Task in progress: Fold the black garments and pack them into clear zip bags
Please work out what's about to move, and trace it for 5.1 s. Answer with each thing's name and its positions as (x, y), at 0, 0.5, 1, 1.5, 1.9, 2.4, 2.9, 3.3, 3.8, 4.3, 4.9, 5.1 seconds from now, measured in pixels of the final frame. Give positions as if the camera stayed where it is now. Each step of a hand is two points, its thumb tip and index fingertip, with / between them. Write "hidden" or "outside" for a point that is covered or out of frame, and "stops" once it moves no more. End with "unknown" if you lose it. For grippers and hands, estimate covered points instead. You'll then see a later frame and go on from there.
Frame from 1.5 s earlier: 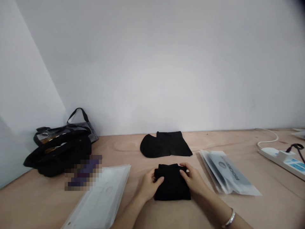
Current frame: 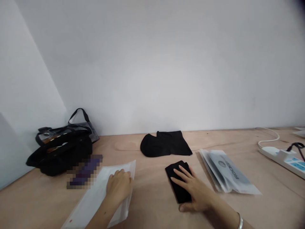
black balaclava: (180, 182) (183, 174) (180, 182) (181, 186) (173, 199) (171, 197) (169, 192) (169, 186) (169, 183) (170, 181) (169, 176) (169, 176)
frosted zip bag with logo: (113, 192) (158, 185) (158, 186) (155, 184) (166, 172) (165, 172) (166, 174) (166, 174) (166, 174) (167, 175) stops
left hand: (130, 178)/(130, 182) (168, 175)/(169, 181) (165, 177)/(168, 181) (167, 174)/(170, 178) (170, 179)/(172, 182) (172, 213)/(172, 183) (170, 213)/(172, 184) (165, 193)/(171, 184) (164, 187)/(169, 178) (165, 190)/(170, 181) (159, 188)/(169, 179) (159, 187)/(170, 180)
right hand: (183, 212)/(172, 178) (180, 181)/(178, 165) (172, 186)/(167, 170) (167, 189)/(164, 172) (177, 183)/(180, 181) (181, 217)/(170, 173) (177, 197)/(171, 177) (177, 189)/(171, 178) (176, 189)/(171, 182) (179, 190)/(173, 183) (181, 190)/(172, 180) (184, 187)/(172, 178)

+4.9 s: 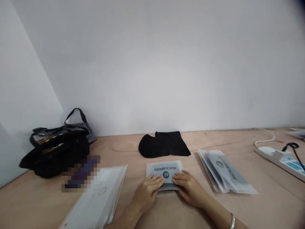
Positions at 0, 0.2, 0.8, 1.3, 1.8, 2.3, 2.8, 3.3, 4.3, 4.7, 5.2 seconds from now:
black balaclava: (167, 177) (168, 177) (168, 177) (167, 177) (168, 180) (166, 181) (166, 179) (202, 155) (226, 170) stops
frosted zip bag with logo: (166, 176) (167, 176) (167, 177) (167, 176) (168, 179) (166, 179) (166, 178) (201, 153) (227, 170) stops
left hand: (158, 189)/(167, 180) (158, 188)/(168, 181) (141, 193)/(150, 190) (145, 191)/(144, 200) (144, 193)/(154, 186) (165, 186)/(165, 171) (162, 184)/(161, 168) (153, 173)/(153, 164) (160, 165)/(159, 159) (159, 165)/(158, 159) (156, 163)/(157, 157)
right hand: (179, 191)/(171, 181) (182, 188)/(171, 179) (152, 202)/(152, 194) (167, 193)/(169, 198) (189, 199)/(186, 190) (170, 203)/(166, 172) (169, 197)/(161, 178) (199, 162)/(190, 149) (171, 166)/(172, 158) (171, 163)/(172, 157) (172, 163)/(173, 158)

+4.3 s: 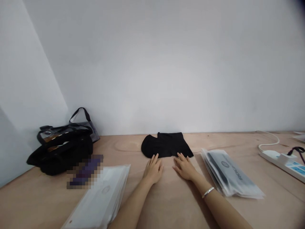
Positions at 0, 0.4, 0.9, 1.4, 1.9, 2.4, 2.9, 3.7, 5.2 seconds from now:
black balaclava: (167, 146) (167, 146) (167, 146) (169, 160) (173, 192) (172, 196) (171, 196) (171, 197) (168, 176)
left hand: (163, 166)/(162, 159) (162, 166)/(161, 159) (159, 163)/(159, 157) (153, 182)/(160, 183) (166, 192)/(167, 181) (168, 199)/(167, 179) unknown
right hand: (174, 167)/(175, 159) (174, 164)/(175, 158) (175, 164)/(176, 159) (182, 178)/(182, 183) (181, 185)/(181, 178) (181, 202)/(177, 176) unknown

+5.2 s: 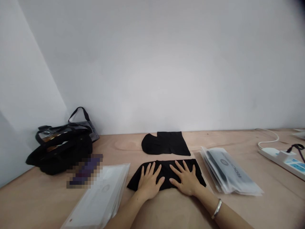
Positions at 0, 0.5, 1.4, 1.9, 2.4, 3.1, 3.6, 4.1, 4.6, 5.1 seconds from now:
black balaclava: (167, 174) (167, 175) (168, 177) (173, 176) (176, 175) (175, 175) (175, 175) (171, 174) (169, 176) (172, 177)

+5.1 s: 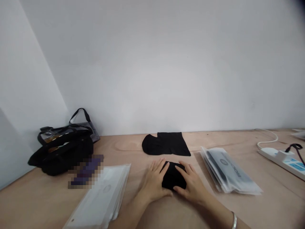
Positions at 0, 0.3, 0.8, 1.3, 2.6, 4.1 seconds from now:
black balaclava: (173, 177) (173, 177) (170, 178) (170, 177) (171, 184) (179, 179)
left hand: (173, 196)/(169, 163) (175, 194)/(172, 168) (169, 190)/(168, 172) (171, 196)/(169, 173) (169, 188)/(169, 173) unknown
right hand: (178, 187)/(175, 167) (176, 191)/(174, 170) (177, 194)/(172, 172) (186, 189)/(173, 175) (176, 189)/(170, 173) (179, 176)/(186, 177)

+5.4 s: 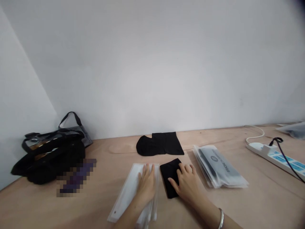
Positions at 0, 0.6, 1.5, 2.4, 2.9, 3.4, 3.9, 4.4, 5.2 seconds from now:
black balaclava: (173, 177) (176, 177) (173, 179) (165, 197) (165, 197) (164, 190) (163, 185) (162, 183) (162, 177)
frosted zip bag with logo: (133, 193) (103, 198) stops
frosted zip bag with logo: (144, 195) (141, 190) (153, 187) (154, 173) (156, 173) (158, 175) stops
left hand: (156, 176)/(154, 166) (124, 179)/(122, 171) (159, 176)/(163, 176) (164, 176)/(166, 178) (163, 200)/(166, 182) (161, 201)/(167, 187) (160, 197)/(166, 184) (160, 192)/(165, 182) (158, 189)/(165, 183)
right hand: (170, 178)/(175, 173) (161, 201)/(156, 181) (168, 180)/(163, 171) (167, 184)/(169, 180) (175, 219)/(162, 176) (165, 208)/(162, 175) (168, 200)/(163, 179) (170, 190)/(164, 179) (177, 182)/(173, 182)

